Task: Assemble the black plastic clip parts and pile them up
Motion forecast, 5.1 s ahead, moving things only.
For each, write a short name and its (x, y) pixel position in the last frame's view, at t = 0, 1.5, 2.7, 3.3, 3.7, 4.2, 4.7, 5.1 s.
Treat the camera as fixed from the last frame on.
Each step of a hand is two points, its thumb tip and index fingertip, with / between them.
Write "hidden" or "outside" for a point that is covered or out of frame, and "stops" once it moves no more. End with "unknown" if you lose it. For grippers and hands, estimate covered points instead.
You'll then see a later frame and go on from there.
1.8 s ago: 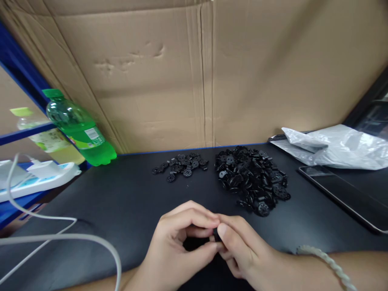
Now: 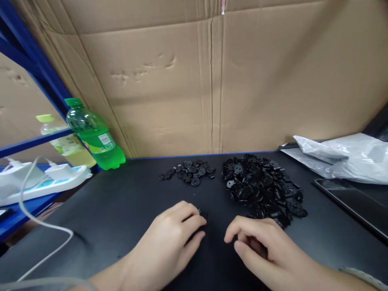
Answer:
black plastic clip: (202, 217) (227, 266) (217, 234) hidden hidden hidden hidden hidden
black plastic clip: hidden hidden hidden hidden hidden hidden (218, 240) (224, 265)
left hand: (198, 228)/(208, 225) (237, 277)/(247, 258) (209, 235)/(207, 233) (202, 214)/(174, 236) (204, 216)/(203, 194) (200, 229)/(224, 230) (224, 257)/(235, 237) (233, 275)/(246, 254)
right hand: (236, 239)/(228, 249) (234, 251)/(214, 283) (234, 243)/(226, 235) (266, 183)/(254, 180) (252, 231)/(235, 232) (248, 234)/(235, 242) (225, 254)/(214, 232) (221, 267)/(212, 260)

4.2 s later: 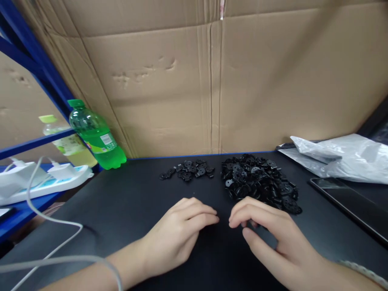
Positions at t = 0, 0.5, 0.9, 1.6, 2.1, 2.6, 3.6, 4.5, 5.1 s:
black plastic clip: hidden (217, 235) (222, 257) (222, 251) (225, 259) (228, 261) hidden hidden hidden
black plastic clip: hidden hidden hidden hidden hidden hidden hidden (204, 226) (218, 241)
left hand: (200, 225)/(223, 226) (222, 250)/(232, 232) (230, 266)/(243, 246) (232, 264)/(236, 243) (234, 275)/(243, 251) (234, 267)/(243, 258) (204, 236)/(216, 218) (205, 233)/(213, 203) (220, 254)/(231, 231)
right hand: (245, 229)/(233, 236) (224, 248)/(213, 228) (219, 258)/(211, 254) (223, 269)/(214, 262) (224, 267)/(213, 261) (227, 267)/(215, 261) (261, 168)/(249, 162) (230, 236)/(226, 244) (224, 234)/(207, 221)

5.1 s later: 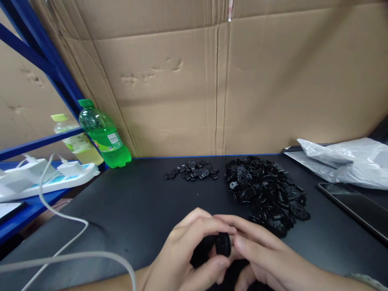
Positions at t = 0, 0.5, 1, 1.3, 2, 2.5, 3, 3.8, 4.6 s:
black plastic clip: (223, 244) (228, 252) (226, 254) (229, 254) (232, 257) (232, 244) (227, 237) hidden hidden
left hand: (225, 257)/(237, 234) (231, 260)/(240, 248) (235, 262)/(242, 246) (233, 258)/(240, 245) (242, 264)/(247, 254) (225, 250)/(227, 245) (221, 242)/(215, 238) (202, 205)/(203, 187) (209, 219)/(219, 198)
right hand: (230, 237)/(211, 223) (230, 261)/(212, 218) (228, 260)/(201, 241) (230, 241)/(201, 235) (237, 240)/(203, 238) (237, 225)/(209, 224) (238, 235)/(234, 251) (266, 197)/(271, 219) (238, 245)/(241, 273)

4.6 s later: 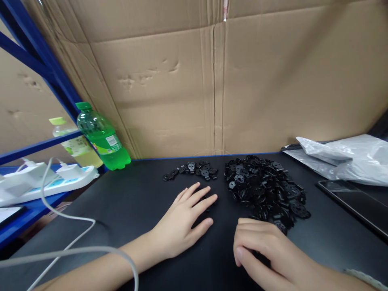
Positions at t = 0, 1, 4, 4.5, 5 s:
black plastic clip: hidden (227, 256) (232, 254) (227, 247) hidden
left hand: (208, 219)/(218, 198) (237, 278)/(244, 252) unknown
right hand: (237, 245)/(241, 273) (227, 261)/(209, 255) (238, 278)/(217, 256) (235, 255)/(216, 251) (266, 161)/(257, 157)

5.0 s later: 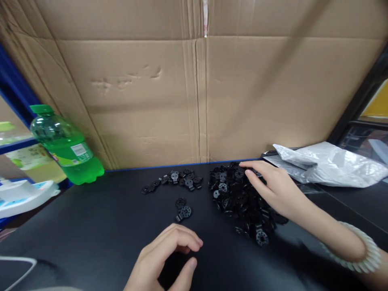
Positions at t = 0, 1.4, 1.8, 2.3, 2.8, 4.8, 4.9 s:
black plastic clip: (184, 213) (207, 275) (209, 276) (208, 287) outside hidden hidden
left hand: (189, 254)/(197, 253) (204, 282)/(218, 266) (208, 288)/(219, 270) outside/(217, 279) outside/(219, 285) unknown
right hand: (248, 170)/(240, 166) (202, 285)/(193, 283) outside/(200, 288) outside/(185, 288) outside (234, 218)/(223, 221) (247, 187)/(235, 187)

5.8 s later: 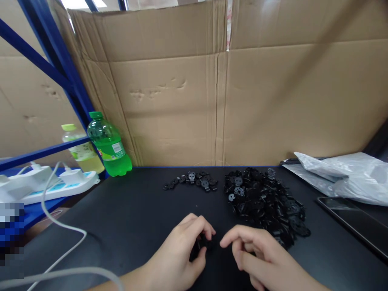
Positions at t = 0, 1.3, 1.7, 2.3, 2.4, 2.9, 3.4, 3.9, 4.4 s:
black plastic clip: (202, 241) (222, 278) outside (232, 290) (232, 289) (224, 242) hidden hidden hidden
left hand: (198, 249)/(211, 244) (227, 284)/(240, 273) outside/(245, 284) (229, 289)/(243, 281) (222, 278)/(239, 275) (214, 251)/(217, 250) (209, 260)/(220, 278) (205, 214)/(211, 193) (198, 195)/(192, 171)
right hand: (232, 260)/(220, 252) (217, 285)/(217, 281) unknown

